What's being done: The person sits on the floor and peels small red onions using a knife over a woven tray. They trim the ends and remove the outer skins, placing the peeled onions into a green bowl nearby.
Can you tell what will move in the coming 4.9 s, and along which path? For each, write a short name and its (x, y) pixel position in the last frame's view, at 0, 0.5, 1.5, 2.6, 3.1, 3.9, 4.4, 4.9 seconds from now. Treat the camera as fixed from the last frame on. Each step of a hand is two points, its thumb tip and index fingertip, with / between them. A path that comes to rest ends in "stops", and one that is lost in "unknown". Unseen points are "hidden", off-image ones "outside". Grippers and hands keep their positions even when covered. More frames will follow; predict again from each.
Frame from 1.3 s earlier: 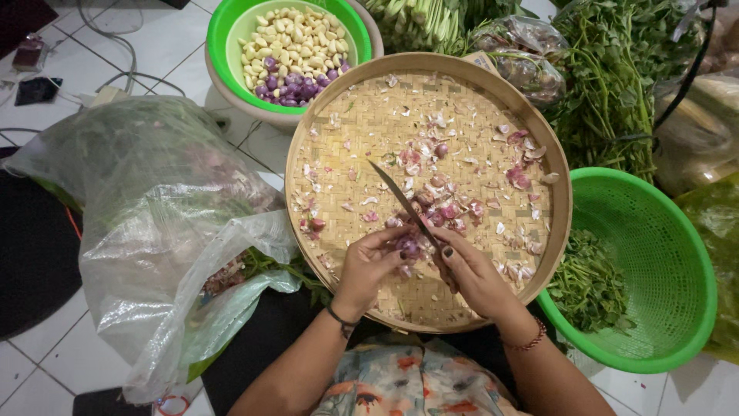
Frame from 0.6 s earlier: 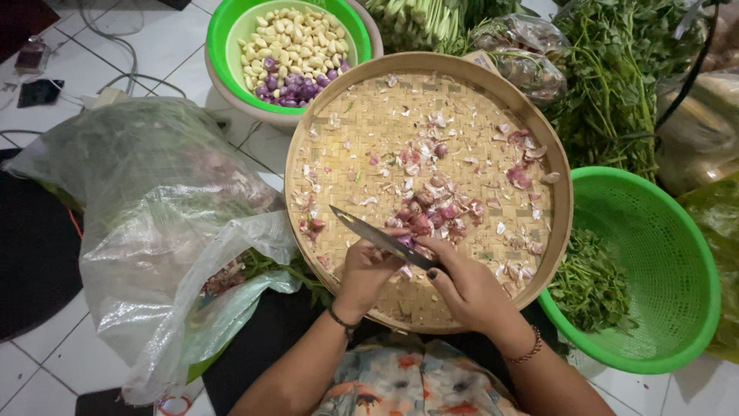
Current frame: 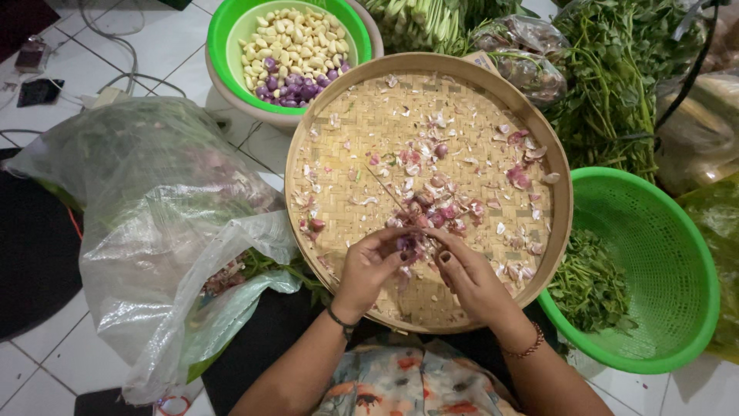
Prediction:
kitchen knife: (416, 220) (405, 241) (460, 203) (467, 201) (415, 232) (418, 228) (418, 221) (436, 197)
small red onion: (406, 245) (404, 254) (372, 145) hidden hidden hidden hidden hidden
small red onion: hidden hidden hidden (446, 169) (437, 198) (424, 246) (421, 243) (416, 241)
left hand: (402, 255)/(407, 232) (404, 256)/(410, 232) (369, 150)/(368, 140) (442, 172)/(453, 160) (421, 247)/(424, 233) (422, 248)/(426, 236) (423, 250)/(425, 231) (412, 247)/(414, 232)
right hand: (442, 256)/(426, 229) (434, 267)/(422, 238) (474, 227)/(475, 193) (485, 235)/(482, 201) (435, 260)/(438, 230) (440, 252)/(434, 243) (445, 251)/(435, 244) (459, 231)/(453, 218)

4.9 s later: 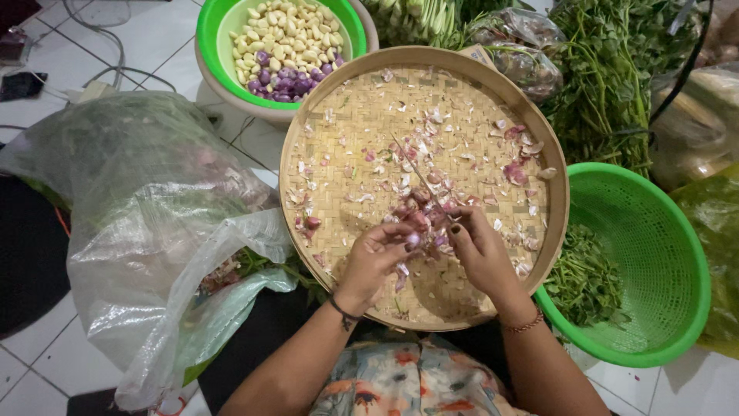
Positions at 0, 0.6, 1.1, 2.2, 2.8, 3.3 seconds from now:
kitchen knife: (432, 194) (403, 235) (418, 216) (403, 211) (424, 209) (409, 216)
right hand: (455, 229)/(449, 216) (423, 260)/(427, 231) (441, 245)/(427, 230) (438, 254)/(425, 233) (447, 241)/(439, 219) (435, 249)/(420, 225)

